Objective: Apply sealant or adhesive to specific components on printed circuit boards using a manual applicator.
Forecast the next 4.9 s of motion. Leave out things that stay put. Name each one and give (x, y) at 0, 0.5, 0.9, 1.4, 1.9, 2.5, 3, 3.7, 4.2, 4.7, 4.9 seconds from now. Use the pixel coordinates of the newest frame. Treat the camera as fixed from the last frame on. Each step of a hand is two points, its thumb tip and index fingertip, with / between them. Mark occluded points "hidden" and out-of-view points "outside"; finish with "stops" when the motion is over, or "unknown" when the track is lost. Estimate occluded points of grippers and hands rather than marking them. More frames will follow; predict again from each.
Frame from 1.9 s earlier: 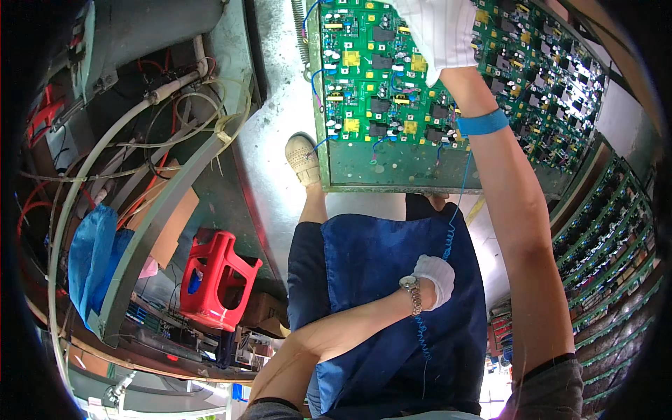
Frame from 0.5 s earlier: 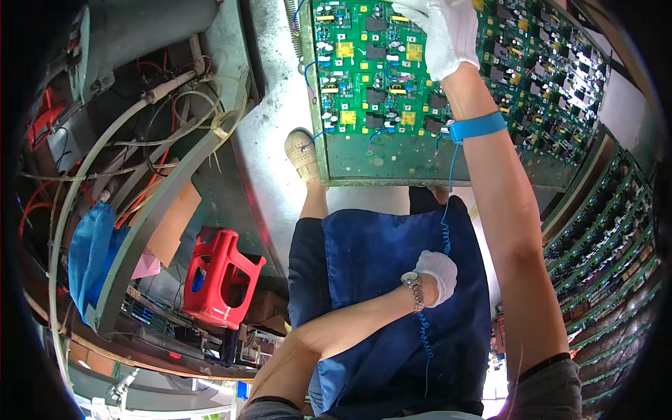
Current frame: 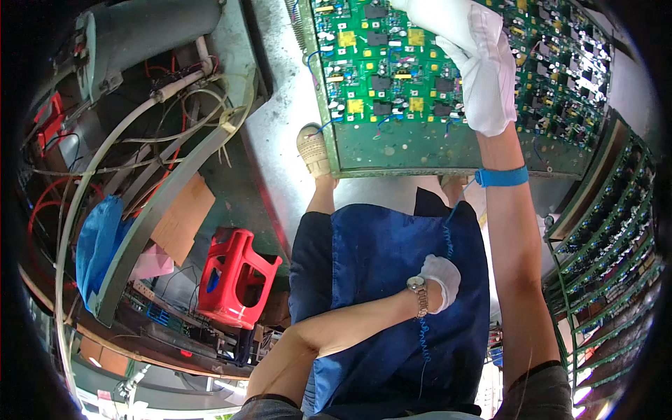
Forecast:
white glue squeeze bottle with nozzle: (441, 15) (397, 31) (402, 27) (367, 34) (373, 42) (367, 53) (388, 49) (420, 56) (427, 102) (429, 108) (418, 108)
right hand: (468, 14)/(460, 3) (386, 25)/(410, 3) (387, 19)/(414, 1) (357, 29)/(353, 22) (363, 38)/(353, 27) (358, 57)/(351, 39) (395, 52)/(409, 28) (464, 61)/(449, 45) (461, 111)/(449, 96) (439, 114)/(459, 96) (418, 117)/(448, 94)

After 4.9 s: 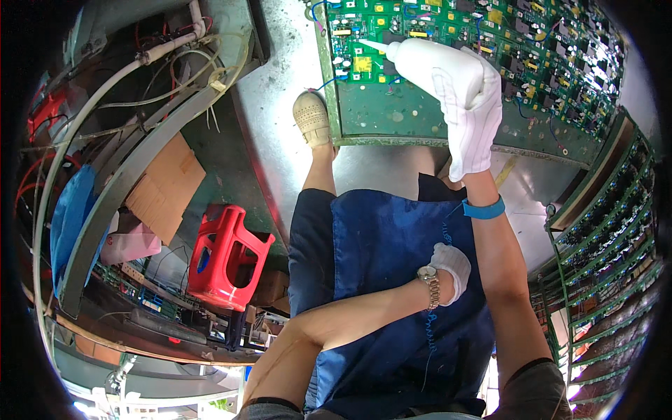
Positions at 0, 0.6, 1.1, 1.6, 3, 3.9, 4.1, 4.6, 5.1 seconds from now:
white glue squeeze bottle with nozzle: (435, 66) (416, 65) (397, 67) (395, 72) (409, 83) (489, 77) (485, 81) (473, 79) (469, 84)
right hand: (435, 75)/(468, 55) (408, 78)/(432, 49) (395, 81)/(417, 47) (389, 90)/(405, 57) (407, 92)/(440, 67) (481, 88)/(505, 67) (476, 92)/(494, 72) (466, 94)/(494, 68) (467, 101)/(489, 73)

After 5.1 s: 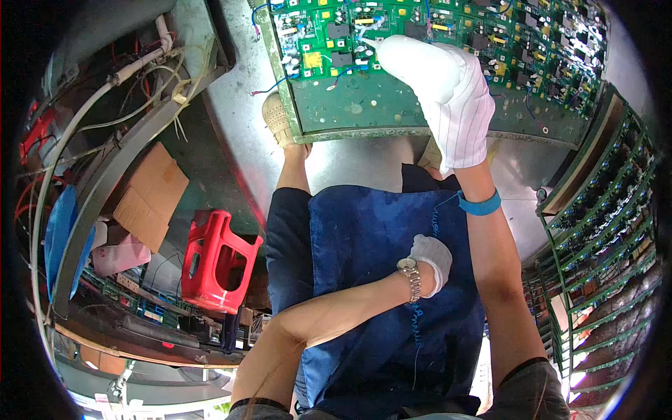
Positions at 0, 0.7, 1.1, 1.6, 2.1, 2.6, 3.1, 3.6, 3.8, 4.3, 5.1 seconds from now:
white glue squeeze bottle with nozzle: (418, 64) (415, 78) (438, 78) (453, 85) (536, 86) (521, 67) (506, 66) (507, 70) (499, 74) (492, 80) (489, 92)
right hand: (419, 82)/(438, 49) (416, 93)/(434, 58) (440, 86)/(465, 67) (473, 87)/(474, 79) (563, 112)/(545, 89) (534, 73)/(542, 72) (503, 72)/(532, 62) (501, 76)/(529, 65) (487, 82)/(510, 64) (489, 89)/(509, 71) (483, 102)/(505, 84)

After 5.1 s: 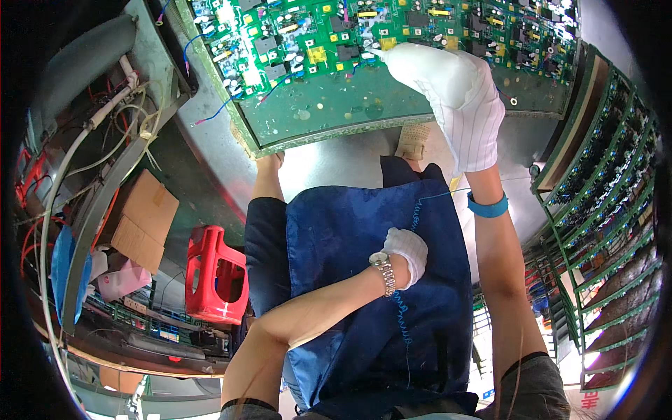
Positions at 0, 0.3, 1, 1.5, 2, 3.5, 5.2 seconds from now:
white glue squeeze bottle with nozzle: (429, 70) (444, 75) (451, 79) (454, 76) (523, 82) (498, 53) (503, 82)
left hand: (419, 258)/(408, 259) (418, 258)/(408, 259) (418, 258)/(407, 259) (415, 255)/(404, 258) (432, 239)/(423, 240) (464, 241)/(452, 243) (461, 241)/(449, 245)
right hand: (425, 83)/(447, 57) (444, 85)/(475, 63) (451, 85)/(483, 68) (463, 83)/(483, 69) (547, 104)/(529, 84) (491, 65)/(506, 43) (520, 87)/(518, 78)

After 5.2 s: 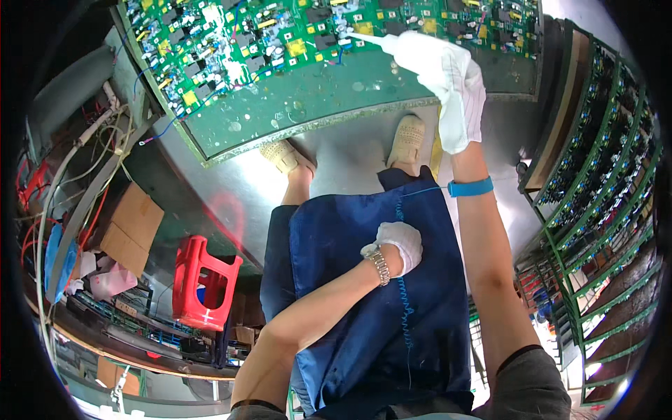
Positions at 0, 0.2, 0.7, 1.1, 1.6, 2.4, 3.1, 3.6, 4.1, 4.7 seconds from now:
white glue squeeze bottle with nozzle: (428, 56) (472, 52) (483, 24) (482, 22) (468, 19) (480, 42) (480, 45) (482, 56) (542, 56) (531, 37)
left hand: (414, 245)/(403, 250) (425, 239)/(414, 244) (433, 240)/(421, 244) (434, 240)/(422, 243) (434, 241)/(423, 244) (435, 241)/(423, 244) (436, 240)/(424, 244) (438, 235)/(427, 241) (440, 234)/(429, 238) (441, 232)/(429, 235)
right hand: (447, 56)/(450, 48) (482, 57)/(479, 45) (483, 31)/(509, 19) (476, 29)/(504, 17) (465, 28)/(493, 10) (479, 54)/(503, 37) (477, 51)/(503, 41) (505, 60)/(494, 52) (554, 64)/(557, 60) (530, 37)/(550, 35)

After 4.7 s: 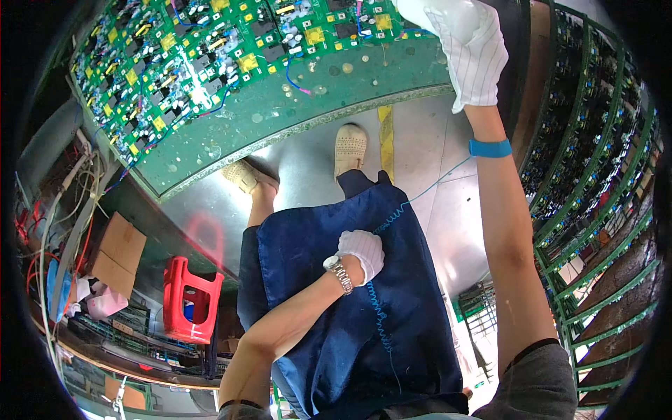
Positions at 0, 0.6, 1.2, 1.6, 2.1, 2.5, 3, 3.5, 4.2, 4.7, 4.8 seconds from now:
white glue squeeze bottle with nozzle: (434, 13) (419, 20) (425, 25) (430, 41) (433, 31) (444, 35) (453, 41) (523, 33) (493, 16) (490, 19) (483, 16)
left hand: (379, 248)/(368, 252) (378, 249)/(367, 252) (379, 249)/(368, 253) (377, 250)/(366, 254) (382, 243)/(371, 247) (412, 234)/(399, 238) (436, 229)/(425, 234) (454, 226)/(442, 231) stops
right hand: (432, 14)/(460, 2) (431, 26)/(455, 9) (420, 33)/(451, 17) (427, 52)/(457, 31) (439, 30)/(464, 21) (455, 32)/(466, 32) (480, 38)/(466, 37) (548, 46)/(533, 33) (489, 20)/(514, 13) (485, 22)/(512, 16) (480, 21)/(505, 13)

